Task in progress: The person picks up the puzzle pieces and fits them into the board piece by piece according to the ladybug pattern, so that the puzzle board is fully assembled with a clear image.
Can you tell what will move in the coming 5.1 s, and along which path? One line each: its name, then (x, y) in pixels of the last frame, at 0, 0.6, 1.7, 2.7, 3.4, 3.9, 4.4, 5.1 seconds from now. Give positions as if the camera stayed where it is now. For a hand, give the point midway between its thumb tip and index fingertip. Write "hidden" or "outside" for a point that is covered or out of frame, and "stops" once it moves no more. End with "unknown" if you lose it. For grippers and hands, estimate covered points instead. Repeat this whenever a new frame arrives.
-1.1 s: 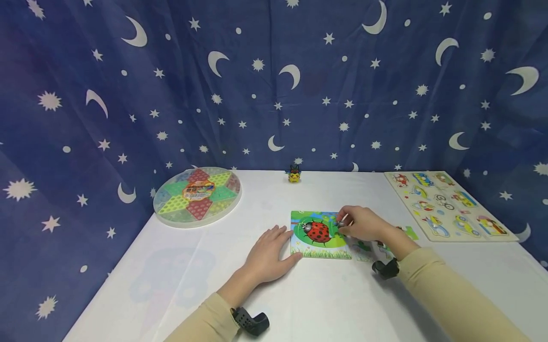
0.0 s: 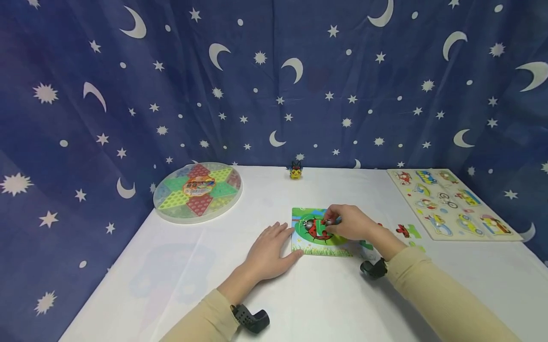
green puzzle piece with ladybug head: (323, 225) (309, 227) (302, 228) stops
right hand: (324, 226) (313, 227) (304, 227) (304, 230) (328, 220) (339, 221) (349, 220) (356, 223)

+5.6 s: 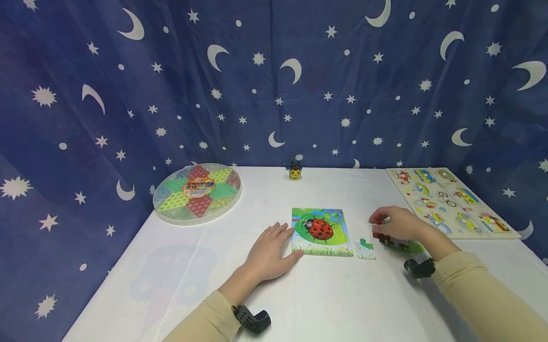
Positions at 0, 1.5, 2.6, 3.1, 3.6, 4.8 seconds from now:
red black-spotted puzzle piece: (381, 235) (376, 224) (354, 224) (346, 223) (339, 227) (321, 228)
right hand: (370, 227) (370, 227) (352, 221) (342, 222) (336, 224) (324, 228)

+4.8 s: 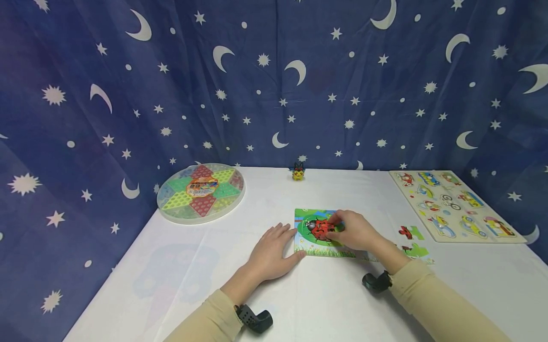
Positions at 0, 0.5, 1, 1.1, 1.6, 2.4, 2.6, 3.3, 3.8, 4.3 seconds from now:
right hand: (326, 229) (323, 231) (321, 232) (321, 232) (319, 232) (328, 225) (331, 226) (353, 229) (370, 228) (383, 225)

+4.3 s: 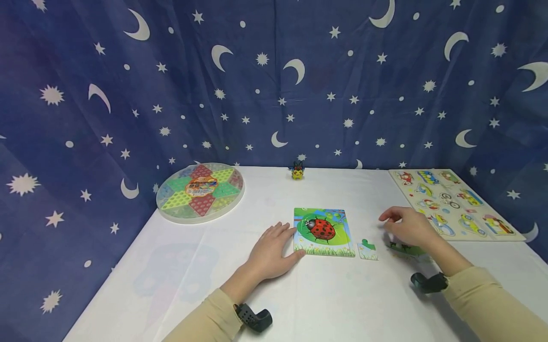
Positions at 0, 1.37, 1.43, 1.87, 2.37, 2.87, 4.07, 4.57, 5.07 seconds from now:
red and light green puzzle piece: hidden (407, 230) (407, 230) (406, 228) (396, 226) (390, 224) (359, 224) (352, 225) (344, 227)
right hand: (382, 224) (411, 231) (411, 231) (407, 231) (393, 225) (384, 224) (355, 224) (348, 225) (342, 226)

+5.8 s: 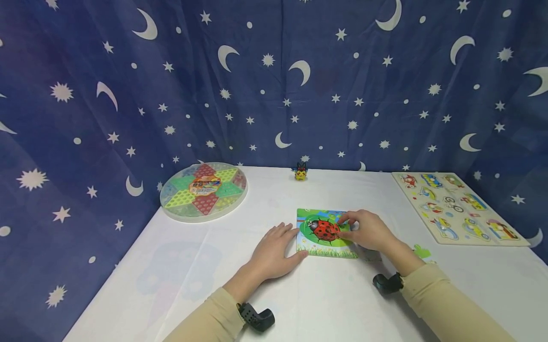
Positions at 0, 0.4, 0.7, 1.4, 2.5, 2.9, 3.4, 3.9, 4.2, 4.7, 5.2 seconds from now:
white and green grass corner puzzle piece: (370, 251) (370, 251) (370, 251) (370, 251) (370, 251) (371, 249) (369, 248) (360, 247) (353, 244) (346, 243) (339, 244)
right hand: (337, 231) (336, 233) (339, 234) (340, 238) (358, 240) (363, 252) (363, 251) (353, 248) (345, 246) (339, 243) (333, 243)

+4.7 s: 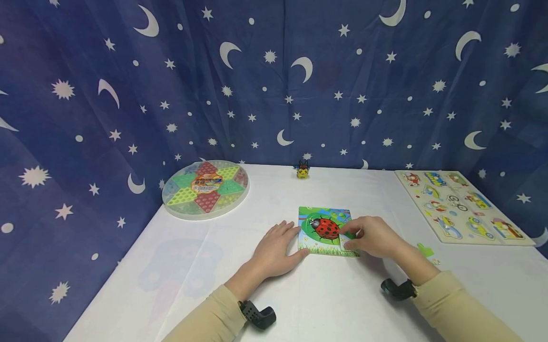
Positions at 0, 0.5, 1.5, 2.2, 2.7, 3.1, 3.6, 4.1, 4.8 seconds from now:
white and green grass corner puzzle piece: (348, 241) (341, 242) (323, 240) (318, 240) (312, 242) stops
right hand: (341, 241) (335, 242) (318, 240) (313, 240) (311, 235) (308, 236) (307, 238) (308, 239) (328, 237)

